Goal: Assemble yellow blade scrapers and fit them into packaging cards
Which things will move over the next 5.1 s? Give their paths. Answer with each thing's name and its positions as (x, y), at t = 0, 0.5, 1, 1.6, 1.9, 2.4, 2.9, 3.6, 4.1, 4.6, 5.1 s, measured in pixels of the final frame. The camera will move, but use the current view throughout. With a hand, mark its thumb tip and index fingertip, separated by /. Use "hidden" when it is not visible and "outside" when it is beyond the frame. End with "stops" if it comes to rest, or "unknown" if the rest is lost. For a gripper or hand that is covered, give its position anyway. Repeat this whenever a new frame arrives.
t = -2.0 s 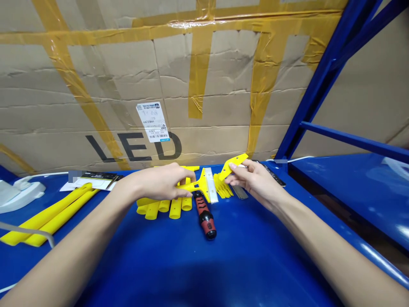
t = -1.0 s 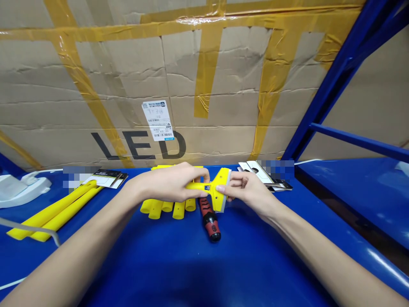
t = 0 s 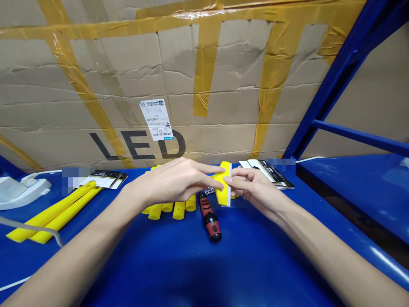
yellow blade scraper: (211, 182) (196, 180) (185, 180) (191, 190) (194, 194) (186, 182) (183, 180) (184, 183) (184, 183) (185, 184) (186, 186)
yellow blade clamp plate: (223, 183) (210, 181) (200, 182) (207, 193) (212, 196) (201, 185) (199, 183) (200, 185) (200, 185) (201, 186) (202, 188)
left hand: (203, 185)/(224, 191) (198, 185)/(208, 186) (188, 184)/(199, 186) (194, 193)/(206, 199) (198, 197)/(212, 205) (189, 188)/(200, 188) (187, 186)/(198, 186) (188, 188)/(199, 189) (188, 188)/(199, 189) (189, 190)/(200, 190) (189, 191)/(201, 192)
right hand: (222, 183)/(223, 180) (223, 175)/(223, 181) (219, 192)/(217, 197) (222, 182)/(219, 186) (219, 184)/(214, 185) (225, 186)/(217, 187) (222, 194)/(214, 193) (224, 198)/(217, 196) (218, 197)/(214, 195) (220, 197)/(217, 202) (216, 194)/(213, 198)

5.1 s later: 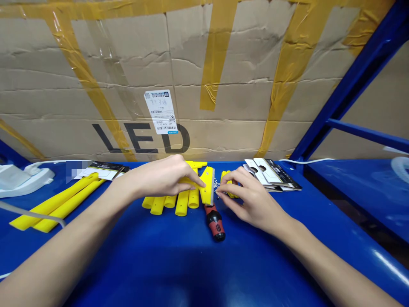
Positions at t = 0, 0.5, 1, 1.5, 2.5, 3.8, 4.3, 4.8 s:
yellow blade scraper: (190, 182) (191, 182) (191, 181) (211, 181) (174, 180) stops
yellow blade clamp plate: (207, 185) (208, 184) (209, 183) (220, 185) hidden hidden hidden hidden
left hand: (194, 188)/(206, 189) (197, 188)/(210, 188) (196, 185)/(207, 186) (200, 187)/(224, 195) (193, 166)/(197, 157) (194, 168)/(194, 163) (193, 169)/(191, 164) (194, 170)/(191, 165)
right hand: (221, 193)/(218, 196) (219, 198)/(208, 193) (224, 178)/(222, 176) (221, 187)/(219, 173) (226, 193)/(226, 198) (226, 198)/(221, 202) (226, 202)/(219, 207) (233, 204)/(223, 207)

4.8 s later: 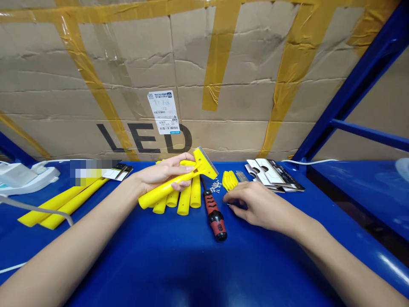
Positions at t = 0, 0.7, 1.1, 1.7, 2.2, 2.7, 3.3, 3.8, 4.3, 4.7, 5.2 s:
yellow blade scraper: (176, 182) (186, 190) (186, 193) (186, 195) (186, 194) (181, 187) stops
left hand: (197, 170)/(193, 164) (209, 177)/(207, 171) (211, 178)/(207, 173) (212, 180)/(207, 175) (212, 180)/(209, 175) (205, 175)/(203, 169) (203, 173)/(201, 166) (203, 173)/(202, 166) (204, 173)/(202, 167) (203, 173)/(201, 165) (206, 175)/(204, 168)
right hand: (235, 204)/(225, 207) (228, 185)/(233, 188) (228, 185)/(232, 189) (224, 187)/(230, 173) (224, 188)/(223, 183) (235, 182)/(235, 180) (233, 195)/(226, 197) (231, 196)/(225, 197) (232, 191)/(226, 193) (230, 196)/(222, 199) (229, 188)/(220, 190)

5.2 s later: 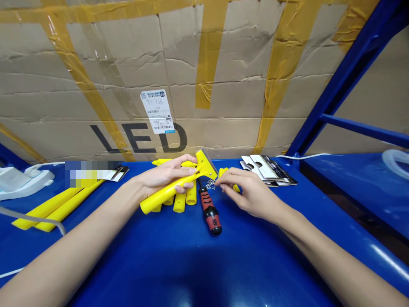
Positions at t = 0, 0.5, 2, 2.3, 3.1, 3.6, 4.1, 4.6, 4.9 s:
yellow blade scraper: (177, 186) (175, 185) (185, 198) (186, 199) (160, 195) (153, 197) (165, 207) stops
red and black screwdriver: (209, 208) (209, 208) (209, 208) (209, 208) (207, 204) (223, 167) (252, 177) (245, 182) (245, 182)
left hand: (199, 172)/(197, 166) (196, 171)/(195, 164) (214, 182)/(208, 177) (215, 184)/(210, 178) (178, 171)/(173, 163) (169, 169)/(166, 160) (183, 177)/(179, 170) (184, 179)/(177, 173) (185, 178)/(177, 173)
right hand: (223, 185)/(215, 186) (224, 186)/(214, 190) (216, 176)/(222, 164) (217, 176)/(221, 165) (195, 223)/(202, 220) (219, 177)/(223, 174) (256, 178)/(254, 171) (252, 183)/(250, 177) (252, 182)/(250, 175)

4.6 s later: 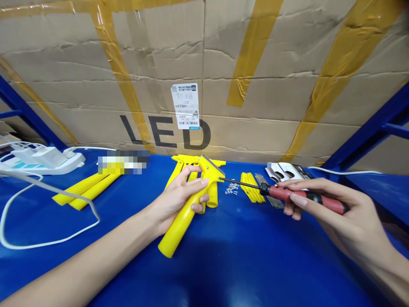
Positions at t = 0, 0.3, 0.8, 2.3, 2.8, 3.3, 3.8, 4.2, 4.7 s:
yellow blade scraper: (190, 207) (188, 208) (190, 209) (196, 221) (196, 220) (194, 217) (196, 217) (196, 219) (199, 225)
red and black screwdriver: (286, 194) (287, 195) (290, 193) (287, 186) (279, 189) (277, 191) (282, 186) (281, 186) (284, 191)
left hand: (211, 180)/(203, 172) (214, 179)/(203, 172) (214, 181)/(202, 173) (225, 188)/(206, 179) (223, 186)/(203, 178) (222, 183)/(202, 176) (225, 186)/(204, 177) (227, 186)/(205, 177) (228, 188)/(207, 181)
right hand: (293, 196)/(290, 189) (294, 195)/(289, 186) (294, 194)/(290, 186) (296, 190)/(294, 180) (306, 176)/(298, 182) (300, 184)/(293, 184) (302, 184)/(299, 182) (301, 183)/(298, 182) (308, 177)/(299, 183)

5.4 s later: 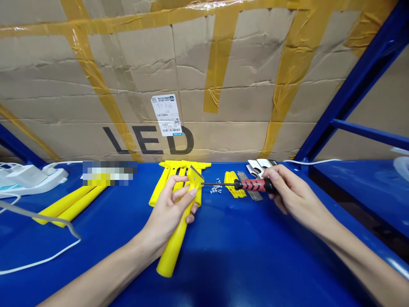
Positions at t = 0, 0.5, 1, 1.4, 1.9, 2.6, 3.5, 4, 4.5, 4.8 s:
yellow blade scraper: (180, 222) (177, 218) (180, 223) (180, 222) (176, 215) (179, 221) (184, 229) stops
red and black screwdriver: (252, 184) (248, 181) (253, 185) (253, 186) (246, 182) (250, 183) (261, 182) (258, 182) stops
left hand: (204, 187)/(187, 181) (203, 186)/(186, 181) (203, 187)/(188, 182) (204, 187)/(188, 181) (199, 183)/(184, 179) (203, 187)/(185, 182) (208, 192)/(195, 187) (204, 193)/(193, 186) stops
right hand: (267, 172)/(263, 177) (265, 179)/(262, 175) (266, 172)/(263, 179) (267, 172)/(262, 178) (260, 184)/(255, 176) (258, 180)/(257, 181) (268, 178)/(271, 175) (266, 187)/(272, 185) (266, 190)/(274, 188) (264, 188)/(270, 185)

